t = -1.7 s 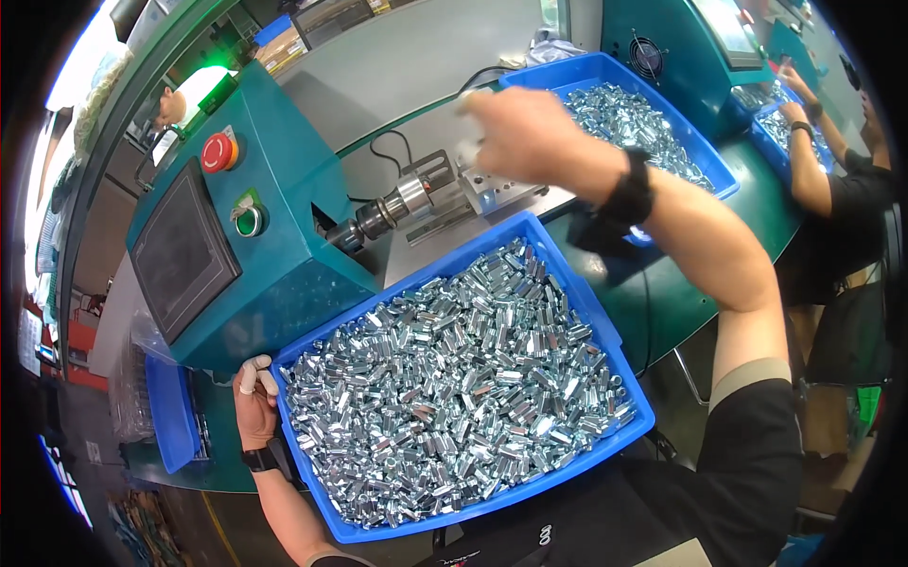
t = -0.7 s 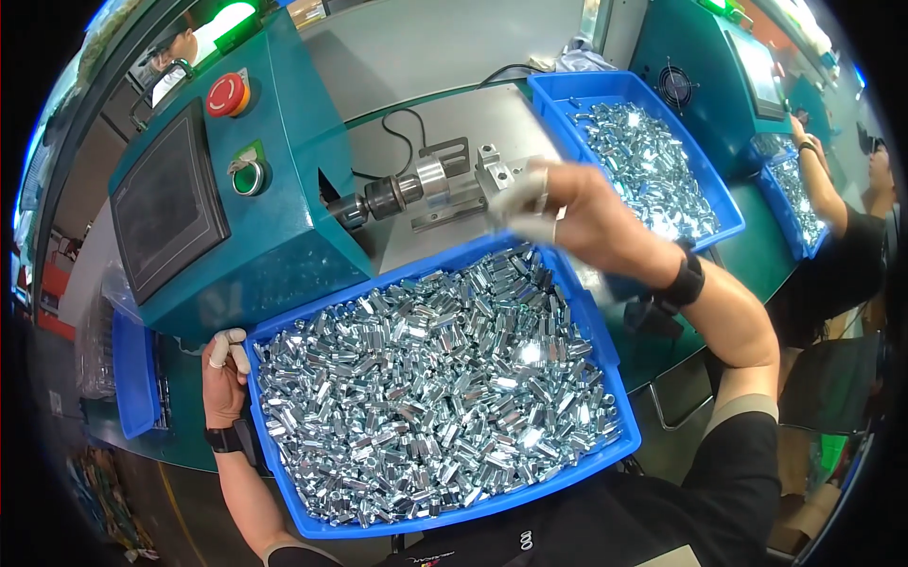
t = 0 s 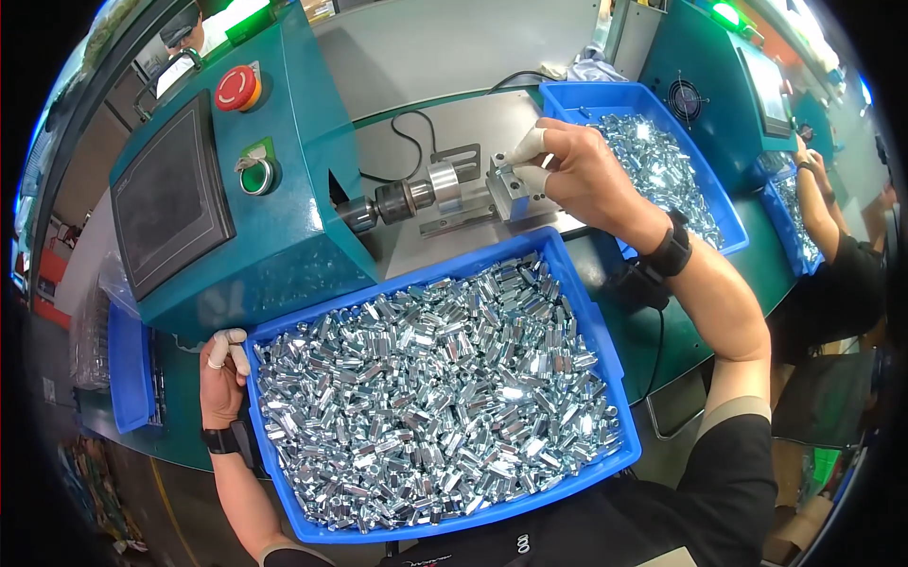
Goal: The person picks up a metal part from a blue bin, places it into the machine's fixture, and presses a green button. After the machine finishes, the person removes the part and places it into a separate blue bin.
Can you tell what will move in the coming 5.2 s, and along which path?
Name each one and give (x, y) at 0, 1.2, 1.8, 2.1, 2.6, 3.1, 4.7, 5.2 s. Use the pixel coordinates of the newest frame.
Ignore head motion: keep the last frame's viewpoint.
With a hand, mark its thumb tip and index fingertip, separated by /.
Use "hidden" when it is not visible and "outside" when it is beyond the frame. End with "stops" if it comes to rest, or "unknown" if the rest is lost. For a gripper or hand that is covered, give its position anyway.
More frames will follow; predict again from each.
sliding metal fixture block: (506, 190) (478, 195) (469, 197) (475, 195) (486, 193) hidden (504, 192) (504, 192)
small silver hex part: (505, 167) (488, 186) (480, 188) (485, 186) (494, 181) hidden hidden hidden
small silver hex part: hidden hidden hidden hidden hidden hidden (510, 221) (504, 165)
right hand: (520, 170)/(513, 156) (509, 201)/(488, 187) (502, 190)/(482, 188) unknown

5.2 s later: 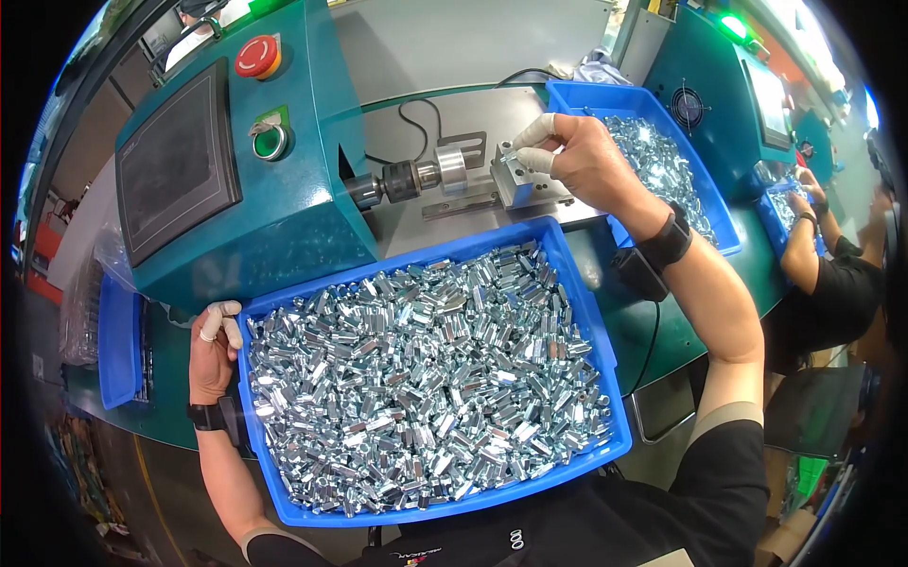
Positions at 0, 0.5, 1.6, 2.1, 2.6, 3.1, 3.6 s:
sliding metal fixture block: (511, 179) (512, 178) (479, 182) (475, 182) (475, 179) (493, 178) (509, 177)
small silver hex part: (511, 155) (521, 170) (489, 177) (486, 176) (487, 173) (557, 150) (608, 137)
right hand: (524, 156)/(524, 149) (529, 180)/(525, 162) (512, 184)/(491, 173) (505, 182)/(484, 177) (504, 174)/(485, 176) (489, 154)/(509, 127) (614, 154)/(617, 122)

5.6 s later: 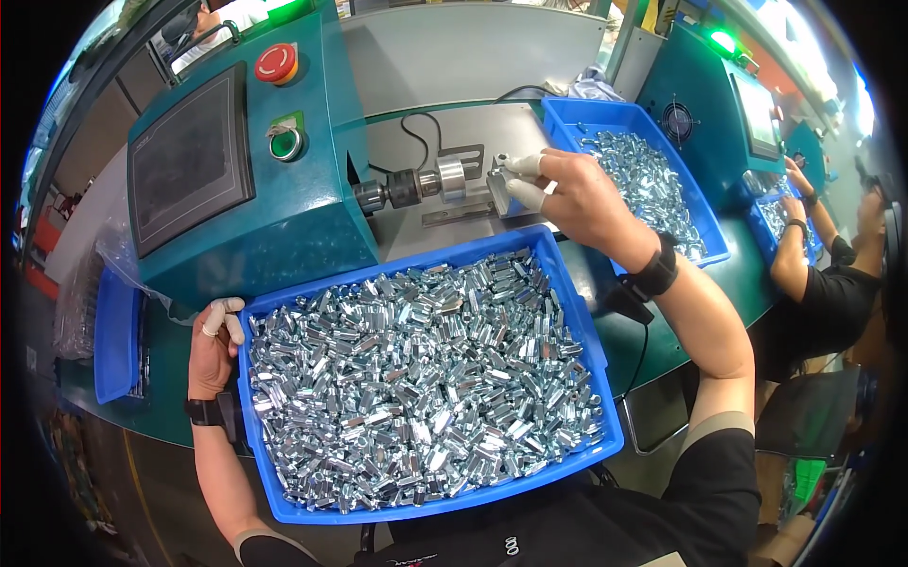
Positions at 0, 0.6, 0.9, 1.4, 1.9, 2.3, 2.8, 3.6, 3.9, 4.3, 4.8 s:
sliding metal fixture block: (504, 190) (503, 188) (507, 189) (502, 189) (481, 191) (472, 192) (470, 190) (501, 188) stops
small silver hex part: (504, 173) (510, 179) (516, 183) (512, 185) (491, 188) (483, 188) (480, 186) (510, 179) (541, 162) (580, 141) hidden
right hand: (520, 187)/(516, 169) (520, 194)/(513, 172) (525, 200)/(518, 187) (522, 207)/(509, 187) (501, 213)/(488, 186) (500, 203)/(483, 189) (499, 200)/(480, 193) (519, 171)/(506, 177) (491, 171)/(502, 145) (586, 157)/(587, 129) (545, 278)/(540, 273)

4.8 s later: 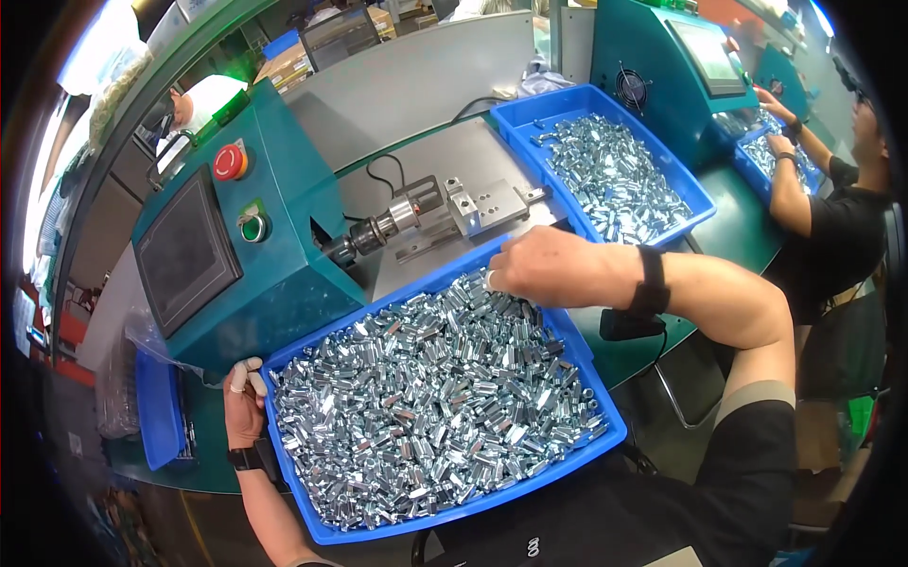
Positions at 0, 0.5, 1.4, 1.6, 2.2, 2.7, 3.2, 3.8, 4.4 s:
sliding metal fixture block: (461, 207) (461, 207) (461, 207) (461, 207) (460, 211) (461, 209) (458, 211) (436, 220) (430, 219)
small silver hex part: (491, 276) (469, 201) (460, 188) (458, 188) (463, 197) (469, 202) (466, 204) (444, 213) (439, 214)
right hand: (520, 284)/(514, 280) (485, 223)/(475, 213) (472, 187)/(464, 178) (471, 187)/(460, 177) (477, 213)/(464, 190) (481, 220)/(476, 193) (476, 222)/(469, 200) (467, 227)/(450, 212) (460, 230)/(441, 218)

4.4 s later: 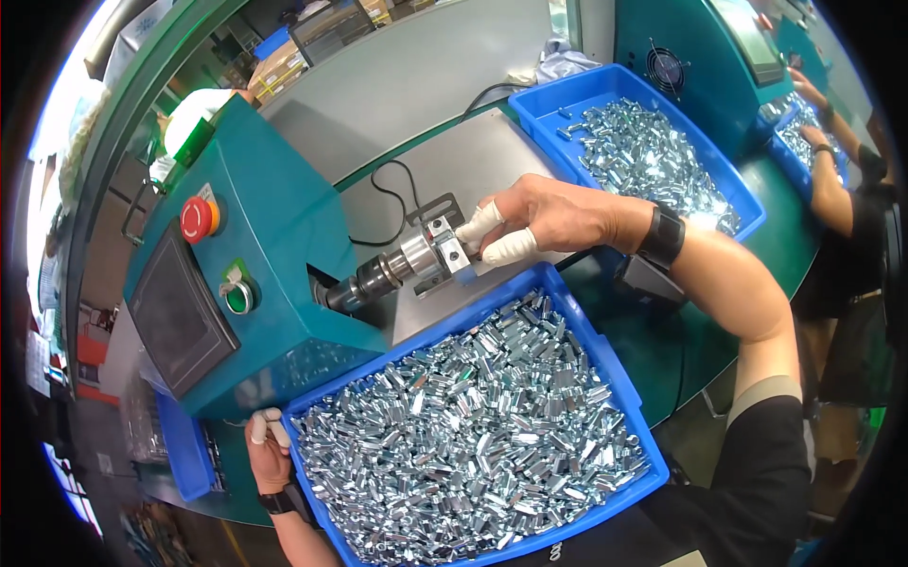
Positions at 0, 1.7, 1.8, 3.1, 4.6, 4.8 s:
sliding metal fixture block: (450, 249) (485, 230) stops
small silver hex part: (460, 242) (581, 126) (597, 126) hidden hidden hidden
small silver hex part: hidden hidden hidden (477, 197) (491, 223) (492, 223)
right hand: (487, 263)/(463, 244) (576, 147)/(577, 119) (599, 137)/(601, 111) (488, 195)/(487, 181) (506, 247)/(496, 203) (506, 249)/(500, 209)

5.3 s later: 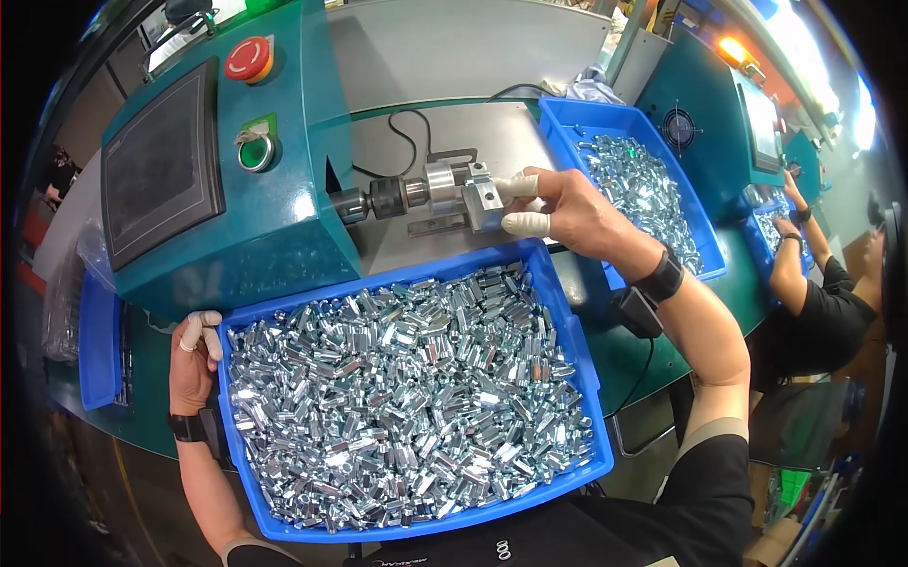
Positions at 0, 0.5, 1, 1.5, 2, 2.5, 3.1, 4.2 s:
sliding metal fixture block: (481, 198) (462, 201) (463, 199) (468, 197) (501, 199) stops
small silver hex part: (491, 193) (473, 196) (472, 197) (530, 174) (577, 156) (613, 144) hidden hidden
small silver hex part: hidden hidden hidden hidden hidden hidden (488, 287) (518, 189)
right hand: (507, 220)/(493, 187) (493, 224)/(472, 193) (493, 225)/(470, 195) (497, 206)/(482, 202) (491, 167)/(501, 141) (614, 163)/(621, 134) (515, 297)/(512, 294) (528, 205)/(526, 191)

